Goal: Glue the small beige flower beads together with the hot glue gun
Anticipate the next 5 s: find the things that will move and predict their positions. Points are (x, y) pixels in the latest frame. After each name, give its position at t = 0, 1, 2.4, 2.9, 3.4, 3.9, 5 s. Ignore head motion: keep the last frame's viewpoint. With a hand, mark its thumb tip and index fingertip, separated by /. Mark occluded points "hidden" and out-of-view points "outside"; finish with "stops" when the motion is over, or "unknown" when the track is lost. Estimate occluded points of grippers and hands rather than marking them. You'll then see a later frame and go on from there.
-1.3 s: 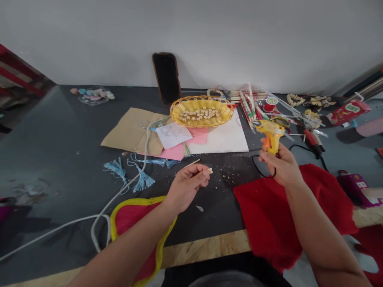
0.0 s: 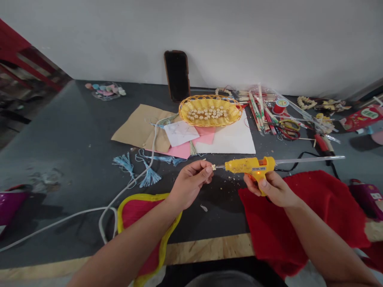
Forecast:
yellow hot glue gun: (253, 167) (252, 168) (256, 146) stops
small beige flower bead cluster: (214, 167) (214, 167) (214, 166) (218, 169) (222, 175) (227, 179) (227, 179)
left hand: (214, 169)/(212, 171) (214, 169)/(212, 172) (214, 168)/(210, 171) (218, 170)/(215, 174) (222, 174)/(220, 177) (227, 180)/(225, 181) (228, 180)/(225, 183)
right hand: (262, 181)/(251, 189) (260, 182)/(253, 189) (260, 152)/(257, 153) (234, 175)/(231, 174) (231, 174)/(231, 177) (233, 178)/(233, 182) (232, 181)/(231, 183)

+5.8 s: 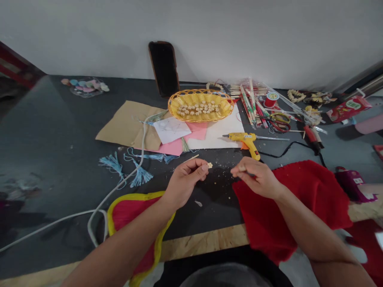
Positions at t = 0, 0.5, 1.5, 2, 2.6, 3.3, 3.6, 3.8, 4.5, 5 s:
small beige flower bead cluster: (210, 165) (207, 161) (220, 176) (221, 179) stops
left hand: (210, 166)/(207, 170) (207, 163)/(204, 166) (220, 177)/(218, 180) (221, 180)/(218, 184) (221, 180)/(218, 184) (221, 179)/(217, 183) (223, 180)/(218, 183) (223, 179)/(219, 182) (223, 180)/(219, 184) (225, 181)/(219, 186)
right hand: (237, 174)/(231, 175) (225, 186)/(226, 187) (228, 176)/(223, 174) (225, 180)/(224, 183) (224, 180)/(224, 184) (226, 181)/(223, 175) (224, 187)/(222, 175) (225, 184)/(225, 170) (224, 184)/(223, 174) (225, 183)/(223, 178)

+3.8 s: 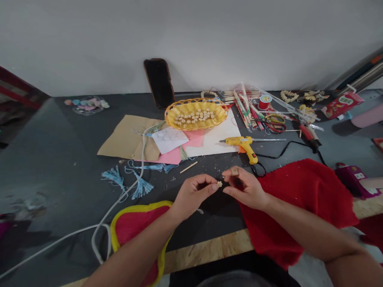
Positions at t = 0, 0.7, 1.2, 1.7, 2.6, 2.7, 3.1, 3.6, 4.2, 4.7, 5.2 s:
right hand: (224, 190)/(223, 176) (223, 189)/(221, 180) (223, 188)/(221, 183) (225, 183)/(223, 186) (232, 175)/(225, 177) (226, 181)/(223, 183) (223, 184)/(223, 188) (224, 184)/(222, 183) (225, 187)/(223, 187) stops

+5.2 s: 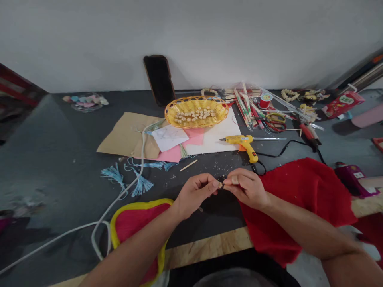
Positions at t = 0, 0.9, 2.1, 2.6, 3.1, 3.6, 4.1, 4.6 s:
left hand: (220, 182)/(216, 191) (220, 183)/(216, 191) (221, 183)/(221, 183) (222, 183)/(219, 189) (222, 184)/(220, 189) (220, 181)/(217, 188) (221, 185)/(218, 187) (220, 186)/(221, 188)

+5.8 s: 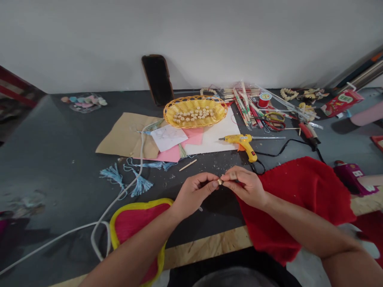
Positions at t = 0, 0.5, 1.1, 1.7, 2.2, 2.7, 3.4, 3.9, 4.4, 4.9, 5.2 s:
right hand: (225, 183)/(221, 182) (228, 177)/(228, 182) (222, 189)/(219, 179) (223, 186)/(219, 181) (238, 170)/(238, 184) (223, 184)/(222, 180) (223, 182)/(222, 184) (223, 183)/(221, 183) (224, 184)/(221, 181) (223, 185)/(219, 185) (223, 185)/(222, 183)

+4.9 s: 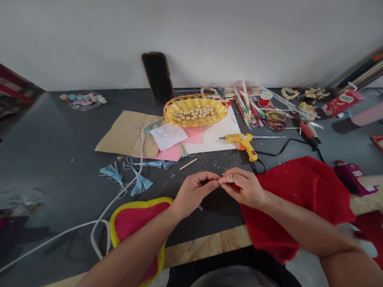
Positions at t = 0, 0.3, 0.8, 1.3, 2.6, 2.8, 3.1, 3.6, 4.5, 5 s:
yellow hot glue gun: (242, 140) (242, 140) (242, 140) (242, 140) (244, 141) (244, 141) (248, 142) (248, 142) (300, 142) (299, 147)
small beige flower bead cluster: (220, 182) (220, 181) (220, 181) (220, 183) (215, 176) (215, 175) (213, 174) (196, 161) (204, 167) (207, 167)
left hand: (221, 182)/(222, 180) (221, 182)/(222, 179) (221, 182)/(221, 180) (224, 187)/(222, 183) (216, 177)/(216, 176) (217, 176)/(216, 176) (216, 177)/(214, 174) (199, 166)/(197, 163) (206, 169)/(204, 166) (209, 170)/(207, 167)
right hand: (223, 184)/(219, 184) (224, 184)/(223, 182) (232, 178)/(223, 179) (225, 182)/(223, 185) (244, 154)/(251, 145) (252, 153)/(253, 142) (259, 152)/(257, 144) (258, 151)/(254, 149) (302, 151)/(302, 147) (280, 121)/(274, 114)

